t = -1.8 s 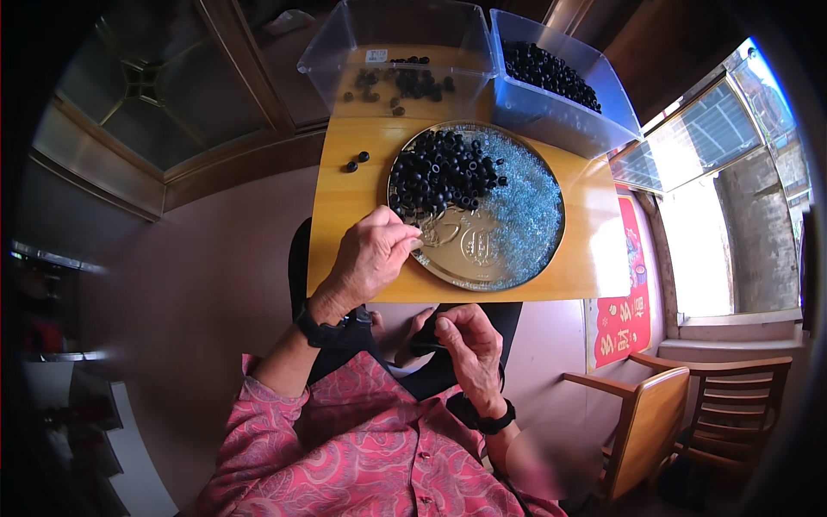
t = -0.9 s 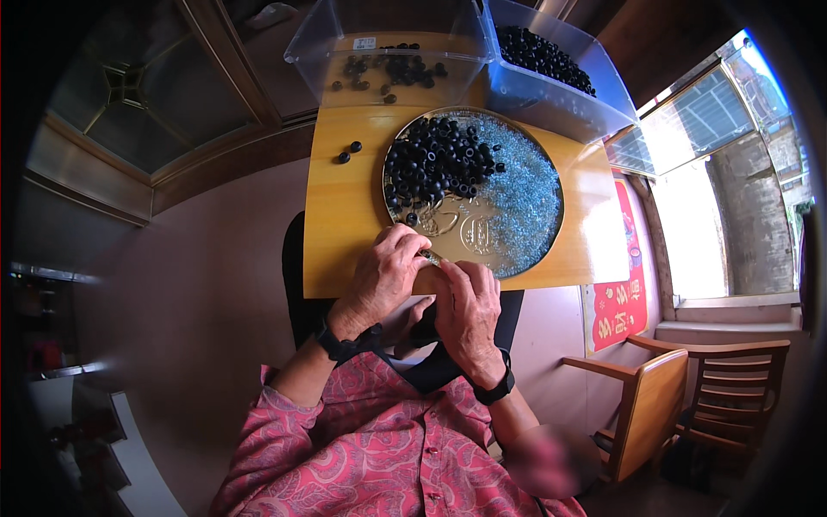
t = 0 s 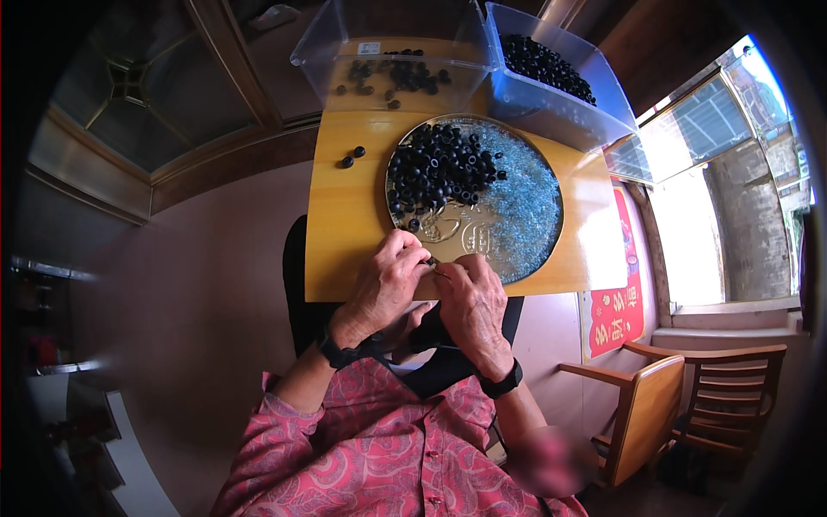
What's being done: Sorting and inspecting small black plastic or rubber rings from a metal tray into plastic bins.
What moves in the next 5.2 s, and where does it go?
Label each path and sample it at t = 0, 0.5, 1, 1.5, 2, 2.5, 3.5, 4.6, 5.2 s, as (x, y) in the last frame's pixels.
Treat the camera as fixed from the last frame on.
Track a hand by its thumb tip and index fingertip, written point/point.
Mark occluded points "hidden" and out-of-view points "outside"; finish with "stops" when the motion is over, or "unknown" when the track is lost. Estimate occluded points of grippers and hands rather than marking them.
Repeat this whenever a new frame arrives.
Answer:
black plastic ring: (413, 225) (419, 224) (423, 233) (422, 239) (423, 236) (421, 237) hidden (428, 290) (438, 297)
left hand: (423, 265)/(426, 255) (417, 230)/(415, 219) (418, 237)/(418, 229) (415, 246)/(417, 240) (438, 257)/(427, 252) (438, 288)/(440, 286) (422, 243)/(423, 228) (414, 287)/(425, 276) (425, 293)/(436, 283)
right hand: (445, 279)/(450, 272) (455, 278)/(458, 275) (471, 243)/(471, 217) (467, 242)/(470, 237) (478, 242)/(481, 229) (449, 292)/(456, 277) (458, 294)/(460, 291) (464, 304)/(463, 300) (452, 307)/(457, 302)

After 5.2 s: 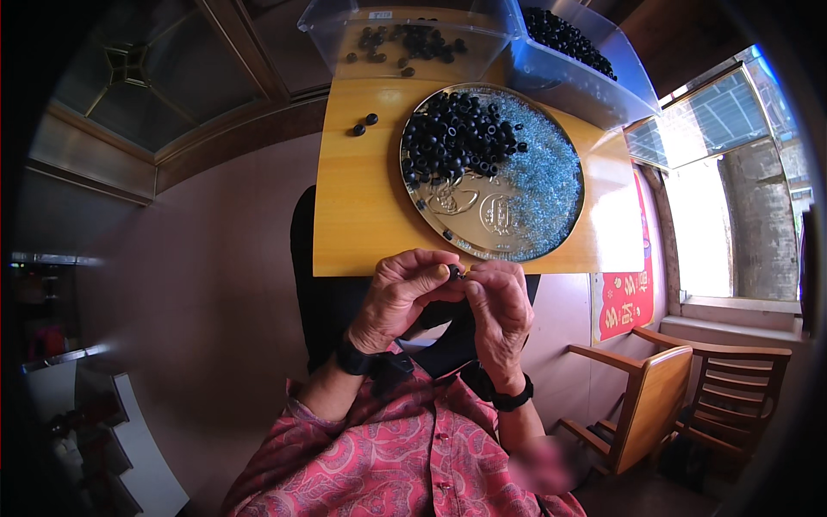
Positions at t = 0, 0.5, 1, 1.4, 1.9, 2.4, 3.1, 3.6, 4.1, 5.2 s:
black plastic ring: (454, 273) (452, 283) (434, 271) (422, 262) (426, 263) (427, 264) (428, 265) (428, 264) (427, 264) (455, 267)
small dark ring: (448, 235) (448, 235) (448, 235) (447, 234) (456, 240) (465, 245) (450, 235) (447, 231) (454, 224) (467, 257)
left hand: (439, 268)/(451, 258) (444, 281)/(453, 270) (420, 265)/(436, 256) (407, 258)/(426, 248) (412, 259)/(430, 250) (413, 260)/(430, 249) (413, 260)/(430, 249) (412, 260)/(431, 249) (413, 259)/(430, 250) (439, 262)/(456, 253)
right hand: (468, 284)/(474, 279) (460, 287)/(469, 286) (471, 258)/(473, 244) (455, 251)/(456, 231) (464, 253)/(465, 239) (474, 255)/(478, 239) (481, 243)/(470, 231) (469, 245)/(448, 229) (459, 234)/(463, 220) (471, 265)/(476, 245)

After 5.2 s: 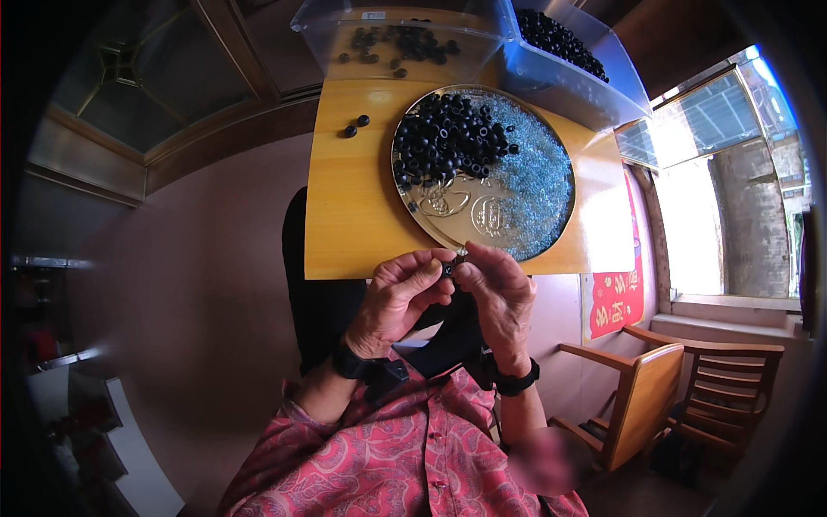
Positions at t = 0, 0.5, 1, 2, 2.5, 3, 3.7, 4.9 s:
small dark ring: (459, 258) (463, 266) (454, 271) (456, 275) (454, 274) (455, 279) (453, 283) hidden
left hand: (432, 264)/(449, 255) (433, 268)/(450, 260) (426, 263)/(444, 254) (431, 267)/(446, 258) (429, 266)/(446, 258) (431, 272)/(444, 260) (433, 281)/(441, 268) (434, 287)/(438, 281)
right hand: (463, 267)/(468, 247) (465, 273)/(465, 254) (454, 279)/(458, 266) (455, 282)/(461, 269) (454, 282)/(460, 268) (453, 284)/(461, 276) (452, 289)/(460, 279) (442, 301)/(444, 287)

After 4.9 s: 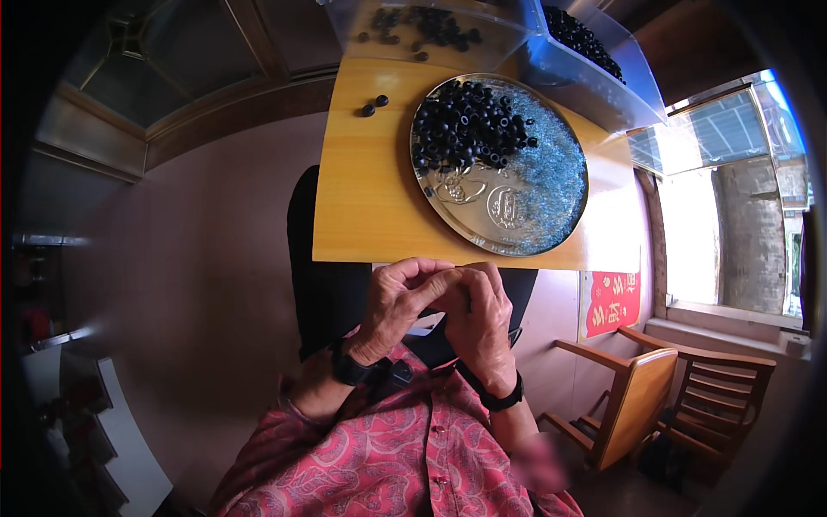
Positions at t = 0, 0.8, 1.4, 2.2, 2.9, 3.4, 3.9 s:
black plastic ring: hidden (440, 278) (441, 277) (454, 280) (443, 274) (413, 58) hidden
left hand: (447, 271)/(451, 266) (426, 271)/(444, 266) (425, 272)/(453, 255) (438, 282)/(459, 263) (428, 277)/(452, 255) (420, 28)/(429, 50) (439, 33)/(441, 43)
right hand: (454, 286)/(458, 272) (460, 280)/(448, 253) (442, 291)/(454, 242) (444, 312)/(450, 236) (399, 329)/(441, 230) (435, 301)/(451, 261) (450, 296)/(469, 258)

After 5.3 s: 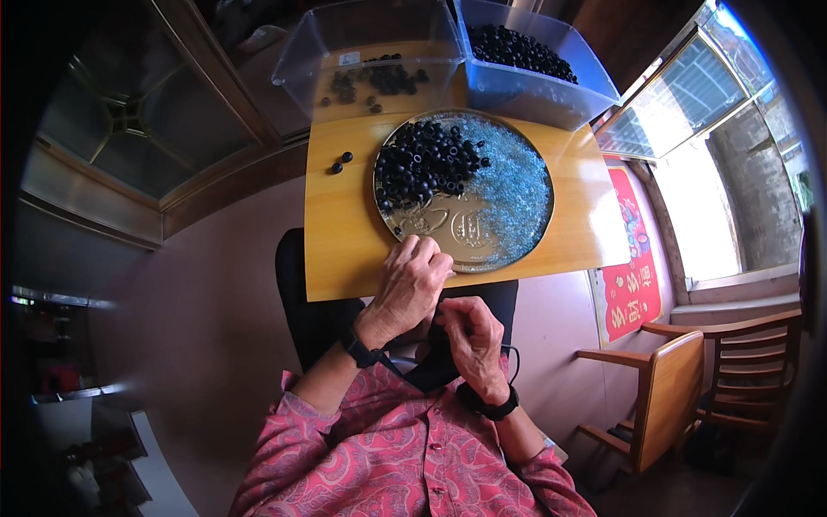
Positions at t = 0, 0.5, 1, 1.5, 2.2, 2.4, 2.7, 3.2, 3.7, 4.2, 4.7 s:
black plastic ring: hidden hidden hidden hidden (419, 213) (427, 221) (425, 230) (434, 246) (438, 251) (433, 249) (420, 251)
left hand: (447, 273)/(446, 263) (448, 266)/(447, 253) (436, 256)/(436, 241) (421, 213)/(424, 194) (421, 219)/(418, 206) (426, 230)/(428, 203) (412, 232)/(427, 218) (419, 239)/(434, 232) (425, 245)/(437, 239) (424, 242)/(438, 240) (404, 247)/(425, 239)
right hand: (447, 315)/(449, 306) (459, 305)/(459, 296) (485, 269)/(486, 260) (450, 259)/(453, 257) (465, 262)/(473, 260) (470, 258)/(475, 256) (472, 258)/(474, 246) (460, 247)/(465, 234) (453, 248)/(459, 237) (444, 254)/(452, 241) (438, 247)/(440, 236)

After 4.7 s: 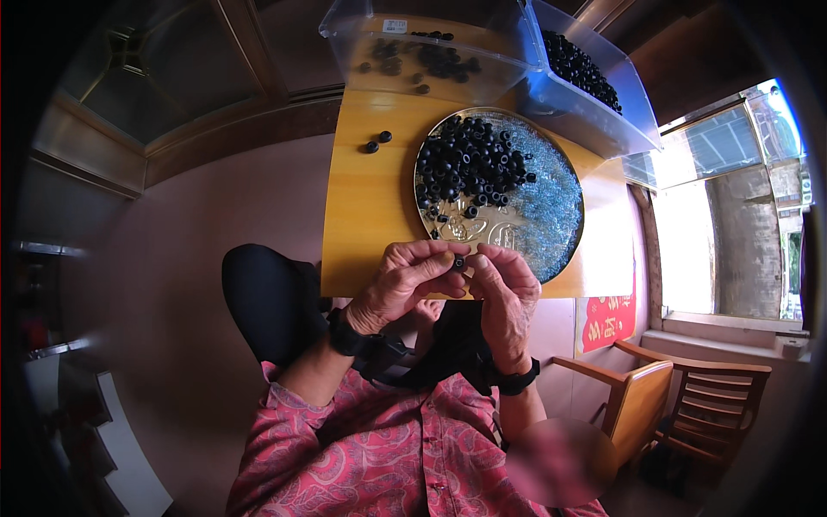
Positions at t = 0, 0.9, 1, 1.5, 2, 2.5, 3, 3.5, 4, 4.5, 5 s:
black plastic ring: (459, 262) (416, 230) (418, 227) (419, 230) (432, 237) (430, 236) (442, 245) (442, 244) (442, 243) (445, 246) (451, 249)
left hand: (444, 256)/(464, 249) (399, 225)/(418, 215) (402, 223)/(420, 213) (402, 224)/(423, 216) (415, 230)/(436, 222) (415, 231)/(438, 222) (428, 239)/(447, 231) (429, 238)/(447, 233) (429, 236)/(447, 231) (431, 239)/(449, 234) (437, 243)/(455, 238)
right hand: (479, 262)/(481, 250) (504, 247)/(507, 241) (489, 247)/(493, 239) (438, 258)/(442, 240) (451, 267)/(456, 255) (480, 284)/(473, 268) (480, 282)/(474, 270) (481, 284)/(479, 272) (480, 285)/(484, 270) (489, 287)/(492, 278) (488, 288)/(495, 276)

